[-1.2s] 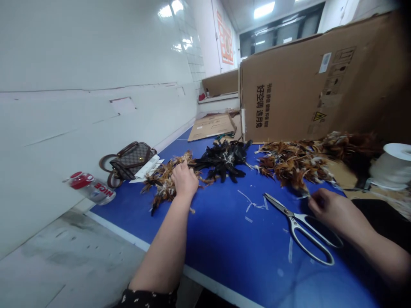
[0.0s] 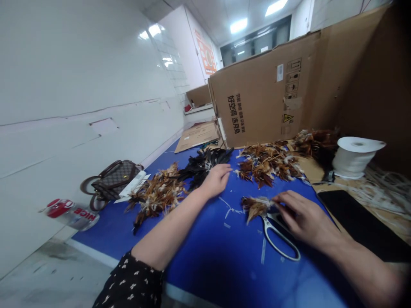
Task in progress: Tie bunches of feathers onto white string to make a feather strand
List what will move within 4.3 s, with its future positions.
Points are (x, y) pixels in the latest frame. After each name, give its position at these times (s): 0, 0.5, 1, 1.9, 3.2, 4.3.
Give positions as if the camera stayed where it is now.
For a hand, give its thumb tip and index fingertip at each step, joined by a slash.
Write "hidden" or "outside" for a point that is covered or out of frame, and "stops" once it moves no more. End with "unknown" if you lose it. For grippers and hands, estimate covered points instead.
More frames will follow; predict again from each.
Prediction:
brown feather bunch: (257, 207) (241, 240) (234, 232) (236, 214) (239, 216) (239, 218)
left hand: (226, 175)/(233, 172) (261, 218)/(260, 221) (257, 218)/(258, 218) (247, 202)/(246, 200) (253, 210)/(255, 209) (249, 211)/(252, 207)
right hand: (279, 206)/(273, 205) (269, 213)/(260, 210) (262, 216)/(262, 217) (263, 218)/(267, 227) (250, 221)/(259, 224) (252, 217)/(255, 214)

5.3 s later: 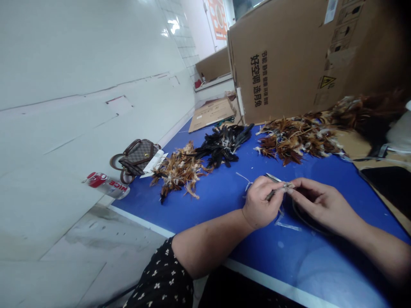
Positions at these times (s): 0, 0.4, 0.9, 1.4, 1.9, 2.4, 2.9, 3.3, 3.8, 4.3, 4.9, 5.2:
brown feather bunch: (280, 191) (280, 191) (277, 190) (276, 190) (282, 189) (279, 198) (274, 198) (273, 195) (269, 191) (278, 198) (275, 193) (278, 193)
white string: hidden hidden hidden hidden hidden (291, 186) (305, 177) (333, 166) (329, 165) (326, 164) stops
left hand: (283, 191)/(285, 185) (283, 190)/(284, 185) (280, 188)/(282, 185) (277, 186)/(278, 184) (283, 192)/(285, 190) (289, 188)/(284, 189) (286, 184)/(277, 186) (283, 182)/(275, 185) (276, 177)/(269, 180) (290, 187)/(282, 188) (286, 183)/(278, 188) (293, 189)/(284, 191)
right hand: (285, 191)/(286, 194) (287, 193)/(289, 196) (284, 195)/(288, 198) (287, 189)/(290, 192) (286, 188)/(289, 195) (293, 184)/(297, 189) (325, 172)/(328, 173) unknown

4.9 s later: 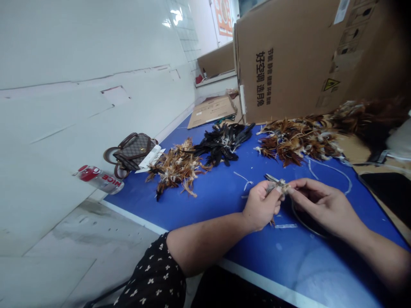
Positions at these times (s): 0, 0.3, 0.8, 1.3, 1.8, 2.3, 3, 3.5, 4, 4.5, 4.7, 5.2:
brown feather bunch: (277, 194) (279, 195) (277, 192) (278, 223) (283, 233) stops
thin brown feather tuft: hidden hidden hidden (259, 173) (287, 199) (288, 202) (283, 196) (283, 197) (278, 190) (283, 194) (283, 195) (274, 187)
left hand: (289, 185)/(279, 189) (295, 191)/(285, 193) (285, 182)/(278, 190) (266, 169)/(263, 175) (296, 199)/(292, 205) (295, 199)/(292, 206) (291, 193)/(284, 198) (294, 195)/(286, 199) (283, 183)/(281, 189) (293, 192)/(284, 197) (295, 193)/(285, 198) (282, 182)/(278, 188)
right hand: (287, 192)/(287, 191) (286, 192)/(291, 194) (285, 193)/(286, 196) (290, 205)/(293, 212) (295, 198)/(284, 188) (293, 196)/(286, 197) (291, 194)/(280, 183) (305, 181)/(305, 182) (290, 190)/(287, 193) (290, 191)/(288, 191) (290, 192)/(284, 185) (292, 194)/(282, 181)

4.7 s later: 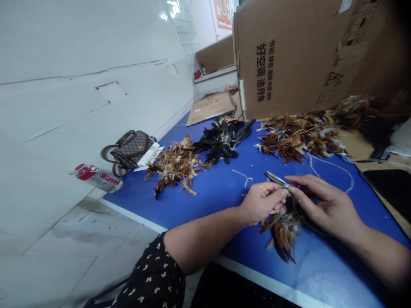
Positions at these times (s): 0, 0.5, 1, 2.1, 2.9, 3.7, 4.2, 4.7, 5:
thin brown feather tuft: (284, 193) (275, 185) (268, 179) (270, 182) (272, 183) (289, 197) (289, 194) stops
white string: (332, 164) (332, 164) (324, 161) (308, 165) (306, 170) stops
left hand: (297, 192)/(286, 196) (283, 180)/(279, 186) (275, 175)/(273, 179) (281, 178)/(275, 183) (280, 180)/(277, 185) (292, 199)/(290, 206) (291, 194)/(290, 203) (289, 194)/(285, 201) (288, 195)/(285, 203)
right hand: (292, 190)/(285, 183) (293, 192)/(283, 179) (336, 170)/(332, 165) (308, 183)/(305, 185) (298, 192)/(290, 183) (297, 198)/(284, 174) (294, 200)/(291, 202) (295, 200)/(298, 206) (296, 199)/(296, 202)

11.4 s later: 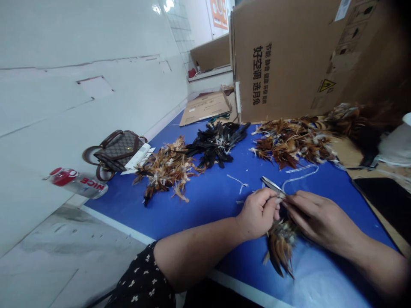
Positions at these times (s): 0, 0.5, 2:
thin brown feather tuft: (279, 198) (281, 202) (251, 181)
left hand: (281, 199)/(279, 206) (284, 201)/(280, 209) (256, 176)/(257, 181)
right hand: (289, 208)/(284, 209) (297, 210)/(288, 207) (308, 191)/(312, 195)

